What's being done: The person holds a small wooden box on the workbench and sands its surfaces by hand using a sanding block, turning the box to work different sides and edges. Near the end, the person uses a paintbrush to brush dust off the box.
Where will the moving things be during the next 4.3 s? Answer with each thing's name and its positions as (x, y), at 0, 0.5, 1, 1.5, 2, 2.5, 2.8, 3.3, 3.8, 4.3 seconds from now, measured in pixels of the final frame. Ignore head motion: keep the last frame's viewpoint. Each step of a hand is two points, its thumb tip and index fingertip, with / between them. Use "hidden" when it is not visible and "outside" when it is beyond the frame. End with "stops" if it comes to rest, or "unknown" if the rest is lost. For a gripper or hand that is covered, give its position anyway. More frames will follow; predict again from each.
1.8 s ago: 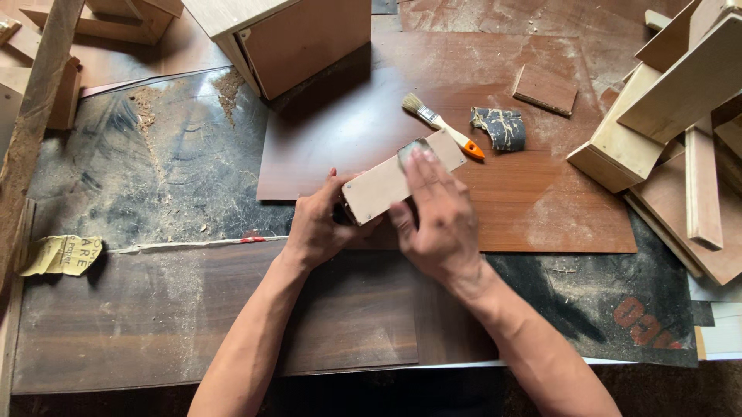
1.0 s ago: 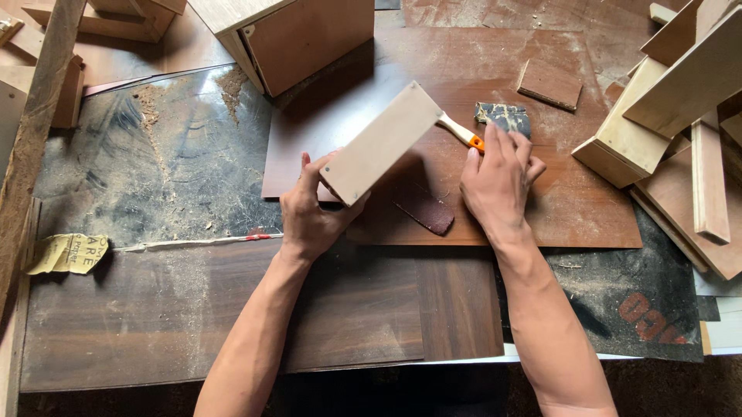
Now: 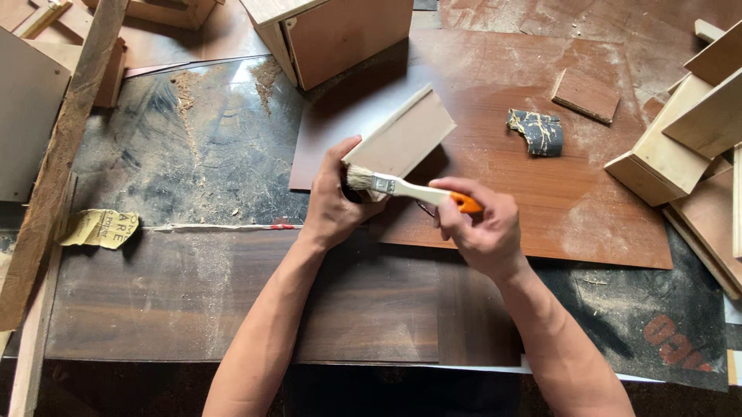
paintbrush with orange-tipped handle: (413, 190) (435, 183) (500, 128) (495, 136) (459, 177) (460, 161) (470, 157) (493, 145) (497, 144) (506, 139)
right hand: (446, 196)/(438, 182) (476, 180)/(461, 167) (505, 154)/(499, 141) (504, 153)/(500, 142) (494, 176)/(480, 166) (488, 166)/(479, 158) (506, 157)/(496, 152) (496, 159)/(494, 150) (522, 146)/(513, 140) (509, 153)/(500, 143)

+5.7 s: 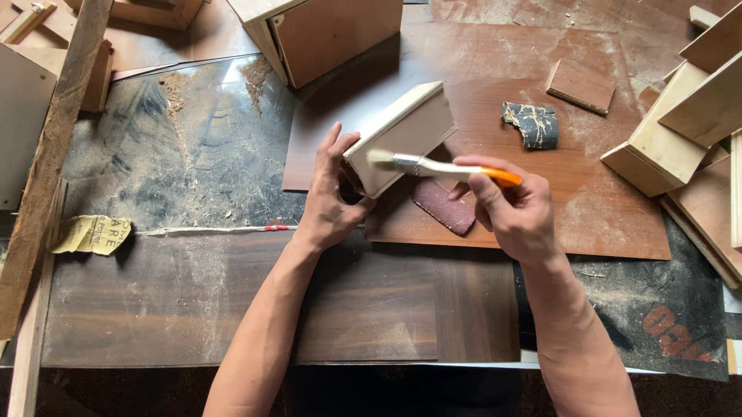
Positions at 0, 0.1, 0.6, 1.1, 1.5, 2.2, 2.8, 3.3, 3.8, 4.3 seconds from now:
paintbrush with orange-tipped handle: (445, 169) (488, 131) (452, 159) (455, 168) (439, 180) (434, 174) (424, 174) (462, 140) (496, 127) (496, 141)
left hand: (377, 200)/(356, 134) (375, 199)/(356, 133) (371, 201)/(343, 129) (369, 182)/(342, 130) (356, 179)/(356, 137) (363, 182)/(356, 138) stops
right hand: (475, 172)/(466, 152) (484, 161)/(479, 142) (482, 169)/(471, 149) (472, 184)/(460, 169) (471, 179)/(457, 163) (460, 188)/(445, 167) (454, 185)/(440, 184) (492, 149)/(479, 158) (506, 146)/(493, 157) (512, 156)/(509, 180)

